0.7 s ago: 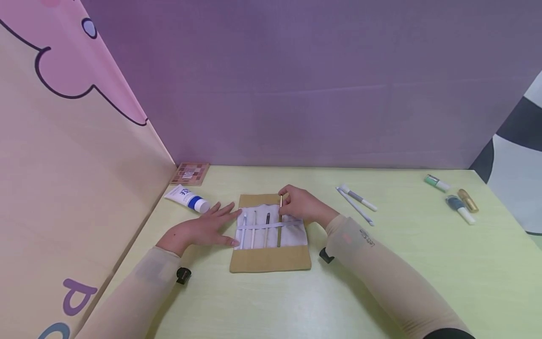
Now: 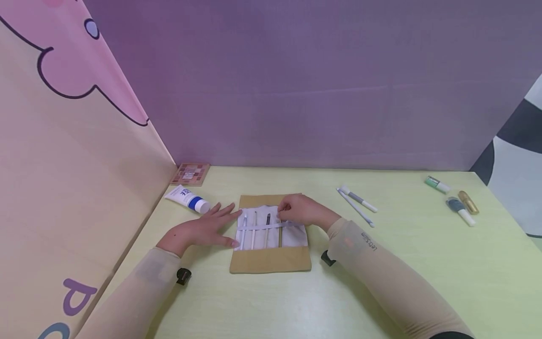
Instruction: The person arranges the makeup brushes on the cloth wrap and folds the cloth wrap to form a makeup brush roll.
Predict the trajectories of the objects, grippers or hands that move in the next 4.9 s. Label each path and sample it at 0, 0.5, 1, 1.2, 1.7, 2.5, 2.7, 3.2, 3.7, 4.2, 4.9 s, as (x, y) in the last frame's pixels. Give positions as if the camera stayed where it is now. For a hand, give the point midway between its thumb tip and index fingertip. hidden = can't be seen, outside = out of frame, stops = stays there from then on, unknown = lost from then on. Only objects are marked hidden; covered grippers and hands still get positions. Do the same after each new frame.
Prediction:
thin pale lavender makeup brush: (356, 207) (356, 207) (356, 207) (356, 207) (356, 207) (357, 208) (357, 208) (354, 208) (350, 206) (346, 205) (331, 190)
right hand: (270, 215) (270, 213) (282, 198) (289, 195) (320, 186) (338, 195) (338, 197) (334, 198) (328, 198) (328, 196) (317, 177)

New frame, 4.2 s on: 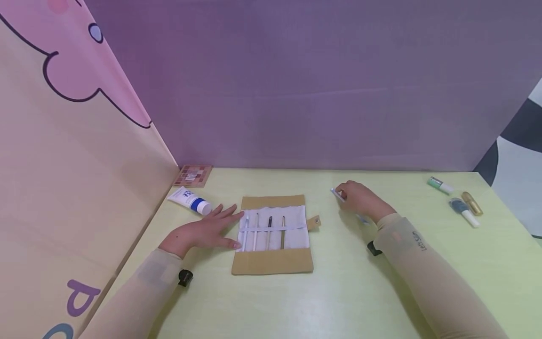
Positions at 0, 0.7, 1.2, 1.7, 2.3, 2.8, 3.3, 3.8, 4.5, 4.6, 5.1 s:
thin pale lavender makeup brush: (348, 206) (332, 191) (314, 188) (298, 193) (294, 198) (296, 200) (295, 203) (296, 205) (292, 218) (292, 219) (292, 230)
right hand: (329, 197) (319, 178) (305, 171) (290, 176) (285, 182) (288, 184) (285, 188) (287, 190) (282, 199) (281, 199) (280, 210)

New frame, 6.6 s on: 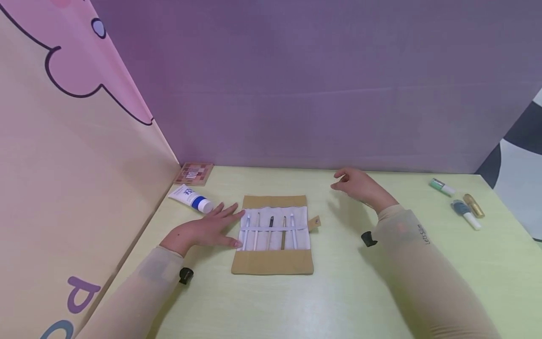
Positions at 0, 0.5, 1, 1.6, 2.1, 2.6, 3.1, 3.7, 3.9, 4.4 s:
thick white and gray makeup brush: (362, 198) (362, 198) (361, 198) (361, 199) (358, 196) (340, 187) (320, 185) (305, 199) (303, 202) (303, 204)
right hand: (323, 182) (343, 191) (345, 196) (344, 196) (341, 190) (327, 180) (311, 174) (295, 187) (293, 191) (293, 193)

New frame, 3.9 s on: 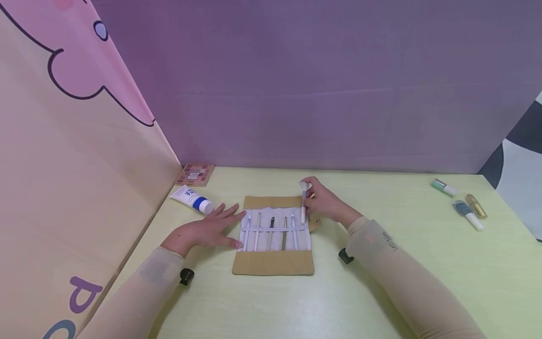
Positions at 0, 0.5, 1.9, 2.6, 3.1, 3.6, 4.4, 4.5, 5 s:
tan cloth brush wrap with white lining: (274, 234) (274, 234) (274, 234) (274, 234) (274, 234) (281, 237) (286, 235) (288, 234) (292, 228)
gold-handled makeup brush: (285, 235) (285, 235) (285, 235) (285, 235) (285, 235) (292, 236) (293, 226) (294, 224) (299, 219)
thin pale lavender makeup brush: (295, 234) (295, 234) (295, 234) (295, 234) (295, 234) (302, 232) (303, 224) (304, 222) (304, 212)
thick white and gray makeup brush: (303, 202) (303, 204) (301, 232) (302, 233) (303, 232) (309, 234) (311, 223) (312, 219) (309, 208)
right hand: (294, 191) (294, 193) (294, 217) (295, 220) (296, 201) (287, 214) (274, 254) (276, 253) (291, 257)

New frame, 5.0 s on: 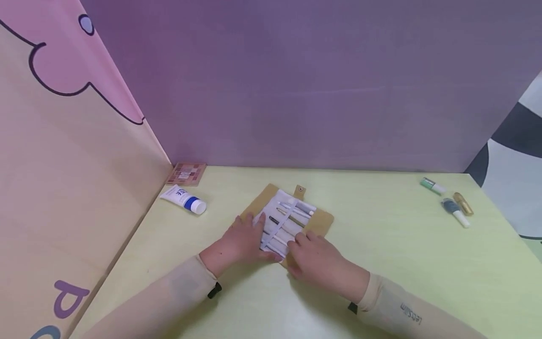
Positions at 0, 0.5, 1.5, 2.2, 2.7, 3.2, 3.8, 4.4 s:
gold-handled makeup brush: (292, 218) (288, 214) (287, 215) (287, 215) (287, 215) (287, 215) (289, 228) (291, 231)
thin pale lavender makeup brush: (296, 211) (290, 208) (285, 207) (285, 208) (285, 207) (285, 208) (288, 220) (289, 222)
thick white and gray makeup brush: (302, 207) (294, 201) (288, 202) (287, 201) (287, 202) (288, 202) (291, 213) (293, 216)
left hand: (263, 233) (266, 233) (256, 262) (249, 255) (247, 252) (245, 252) (247, 257) (246, 238)
right hand: (284, 257) (288, 253) (295, 248) (300, 249) (303, 249) (303, 247) (308, 248) (306, 233)

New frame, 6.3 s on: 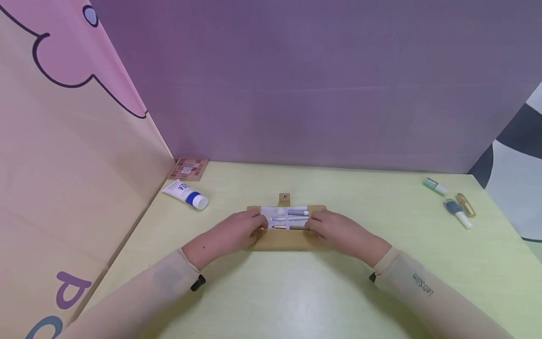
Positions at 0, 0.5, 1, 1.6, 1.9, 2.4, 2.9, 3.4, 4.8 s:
tan cloth brush wrap with white lining: (286, 228) (287, 227) (287, 228) (287, 227) (286, 229) (287, 237) (286, 240) (286, 238) (284, 235)
gold-handled makeup brush: (290, 227) (291, 227) (291, 228) (291, 227) (290, 230) (290, 244) hidden hidden hidden
thin pale lavender makeup brush: (290, 219) (290, 219) (290, 219) (290, 219) (289, 222) (289, 235) hidden hidden hidden
thick white and gray makeup brush: (294, 213) (294, 212) (293, 212) (294, 212) (294, 215) (294, 227) (296, 232) hidden hidden
left hand: (254, 232) (262, 243) (261, 242) (256, 242) (255, 243) (260, 250) (257, 236) (256, 229) (258, 226)
right hand: (303, 231) (299, 241) (300, 242) (304, 240) (305, 239) (302, 246) (304, 238) (305, 230) (290, 219)

